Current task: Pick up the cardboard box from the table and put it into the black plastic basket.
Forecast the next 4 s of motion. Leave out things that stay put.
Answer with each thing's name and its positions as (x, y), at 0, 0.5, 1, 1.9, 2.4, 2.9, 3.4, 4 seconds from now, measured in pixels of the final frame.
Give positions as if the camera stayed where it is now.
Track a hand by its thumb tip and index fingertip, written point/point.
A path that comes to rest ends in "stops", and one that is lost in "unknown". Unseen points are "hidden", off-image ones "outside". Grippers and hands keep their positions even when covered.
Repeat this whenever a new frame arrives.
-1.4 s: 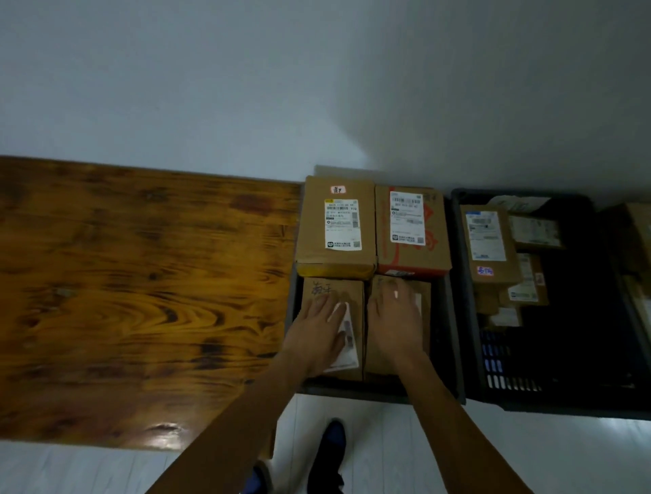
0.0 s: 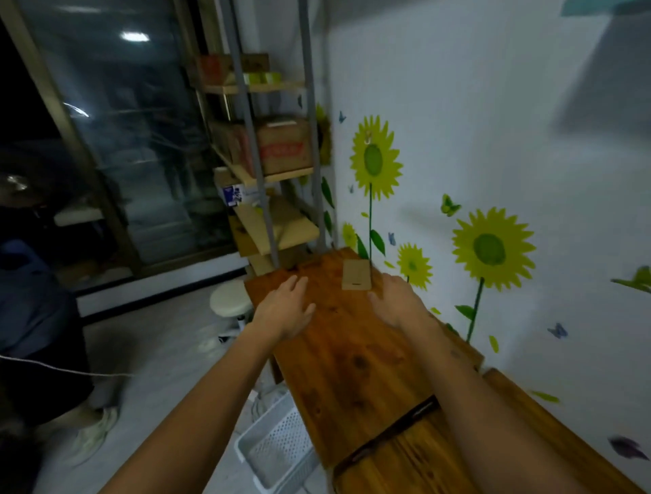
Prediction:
flat cardboard box with white label and handwriting: (356, 274) (356, 274) (356, 272) (310, 249) (287, 240) (265, 234) (259, 236) (260, 239)
left hand: (316, 298)/(305, 271) (305, 264)/(301, 254) (349, 278)/(347, 268) (302, 210)/(303, 209) (246, 226)/(250, 217) (246, 191)/(259, 174) (233, 198)/(236, 191) (224, 230)/(226, 216)
right hand: (368, 290)/(377, 282) (341, 262)/(347, 262) (360, 272)/(369, 273) (313, 228)/(318, 223) (276, 223)/(282, 229) (251, 210)/(254, 210) (245, 210)/(249, 209) (241, 215)/(245, 214)

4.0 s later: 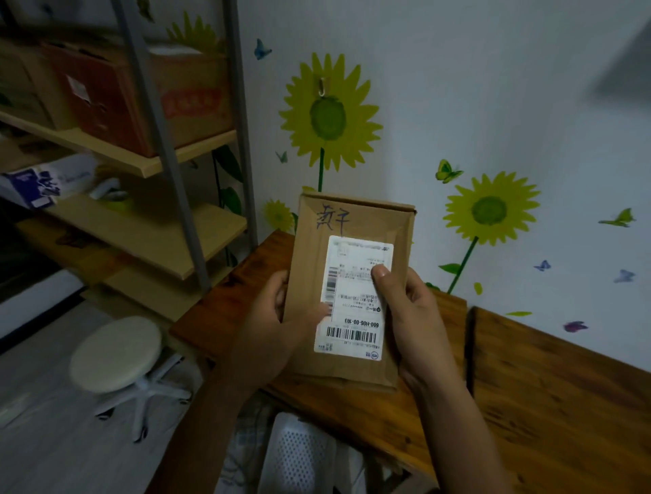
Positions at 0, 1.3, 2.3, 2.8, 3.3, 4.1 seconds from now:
flat cardboard box with white label and handwriting: (349, 290) outside outside outside outside outside
left hand: (326, 308)/(313, 277) outside outside outside outside outside
right hand: (376, 270)/(366, 262) outside unknown

